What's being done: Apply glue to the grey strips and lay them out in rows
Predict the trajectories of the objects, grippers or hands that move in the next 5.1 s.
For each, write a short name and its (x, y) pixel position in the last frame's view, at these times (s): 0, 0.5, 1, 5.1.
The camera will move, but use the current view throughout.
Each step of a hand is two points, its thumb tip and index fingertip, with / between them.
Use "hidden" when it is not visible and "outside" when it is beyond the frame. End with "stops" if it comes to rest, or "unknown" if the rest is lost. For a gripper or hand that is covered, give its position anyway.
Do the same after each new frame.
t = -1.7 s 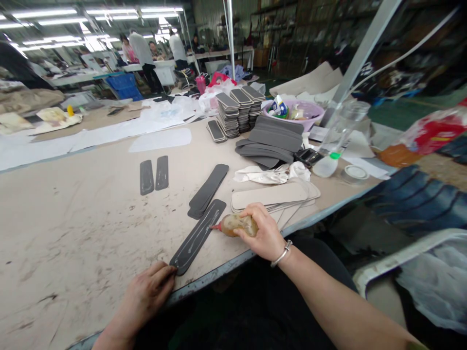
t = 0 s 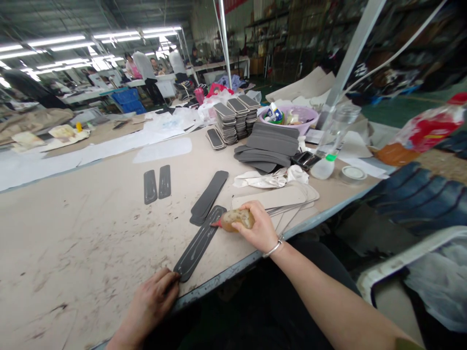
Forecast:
glue bottle with red nozzle: (236, 220) (246, 210) (244, 217) hidden
grey strip: (199, 243) (121, 235) (85, 187) (124, 197)
left hand: (177, 282)/(181, 280) (54, 252)/(52, 253) (73, 200)/(74, 201) unknown
right hand: (236, 222)/(241, 210) (251, 209)/(259, 199) (247, 213)/(253, 202) unknown

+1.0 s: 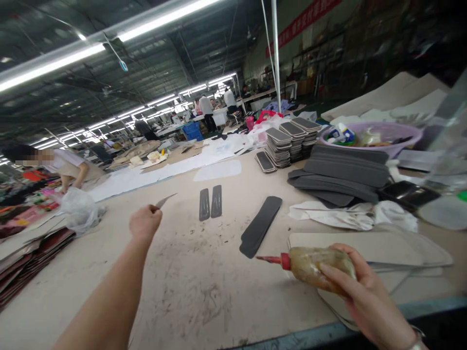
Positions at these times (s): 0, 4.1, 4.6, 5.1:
grey strip: (165, 201) (185, 210) stops

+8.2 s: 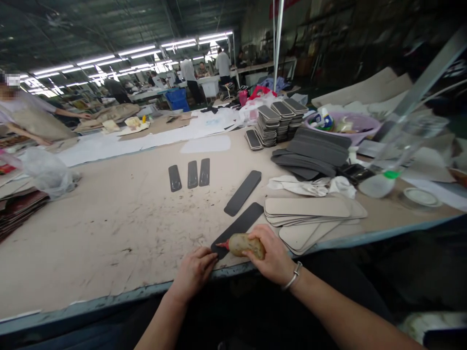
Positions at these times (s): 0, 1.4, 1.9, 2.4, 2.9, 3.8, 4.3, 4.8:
glue bottle with red nozzle: (244, 245) (280, 212) (244, 247) (263, 240) (267, 233) (279, 209) (284, 215) (283, 210)
right hand: (249, 251)/(249, 238) (283, 217)/(284, 207) (249, 253)/(247, 241) (267, 247)/(265, 236) (267, 240)/(271, 228) (278, 213)/(283, 203) (285, 220)/(290, 209) (282, 215)/(287, 206)

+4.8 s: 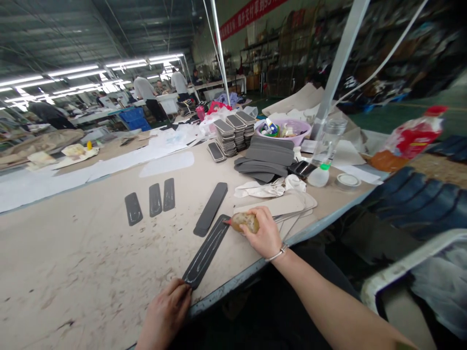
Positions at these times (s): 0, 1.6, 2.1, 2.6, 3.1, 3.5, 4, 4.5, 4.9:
glue bottle with red nozzle: (244, 222) hidden hidden (245, 241) (241, 240) (244, 239) (246, 233) (251, 226) (246, 234)
grey strip: (207, 251) (84, 238) (101, 227) (117, 218) stops
grey strip: (211, 208) (211, 208) (211, 208) (211, 208) (211, 208) (211, 208) (213, 205) (212, 203) (206, 250)
left hand: (191, 293)/(193, 292) (10, 254)/(12, 261) (98, 243)/(99, 246) (117, 237)/(114, 238) (120, 235)/(119, 236) (112, 231)/(106, 230) (206, 226)/(205, 226) (201, 221)/(202, 224) (183, 284)/(184, 280)

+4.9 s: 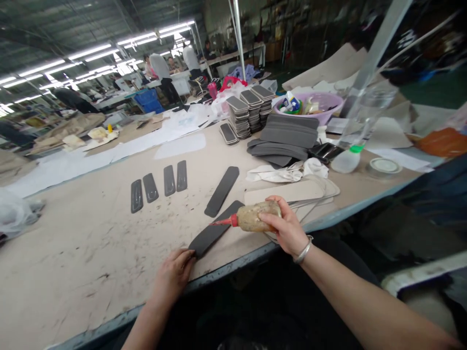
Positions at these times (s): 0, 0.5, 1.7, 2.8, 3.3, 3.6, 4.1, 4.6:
glue bottle with red nozzle: (255, 217) (215, 249) (247, 208) (226, 248) (245, 223) (231, 237) (250, 205) (255, 211)
left hand: (194, 258)/(195, 254) (190, 271)/(196, 263) (193, 266)/(195, 262) (192, 265)/(196, 264) (194, 263)/(196, 264) stops
right hand: (262, 215)/(269, 203) (221, 256)/(219, 242) (249, 214)/(250, 203) (231, 256)/(227, 242) (246, 228)/(248, 217) (235, 244)/(231, 231) (251, 209)/(253, 198) (256, 216)/(258, 204)

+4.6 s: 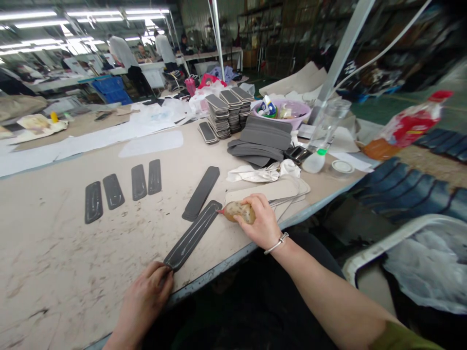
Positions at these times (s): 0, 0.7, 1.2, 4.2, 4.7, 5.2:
glue bottle with red nozzle: (238, 212) (241, 209) (259, 198) hidden hidden (220, 225)
grey strip: (193, 235) (192, 238) (146, 152) (162, 173) stops
grey strip: (201, 193) (201, 193) (201, 193) (196, 181) (184, 231) (184, 231)
left hand: (173, 274)/(172, 274) (167, 278)/(164, 283) (108, 133)/(97, 146) (180, 206)/(184, 201) (169, 278)/(174, 269) (160, 283)/(164, 277)
right hand: (238, 217)/(240, 205) (241, 211)/(249, 197) (266, 196)/(272, 189) unknown

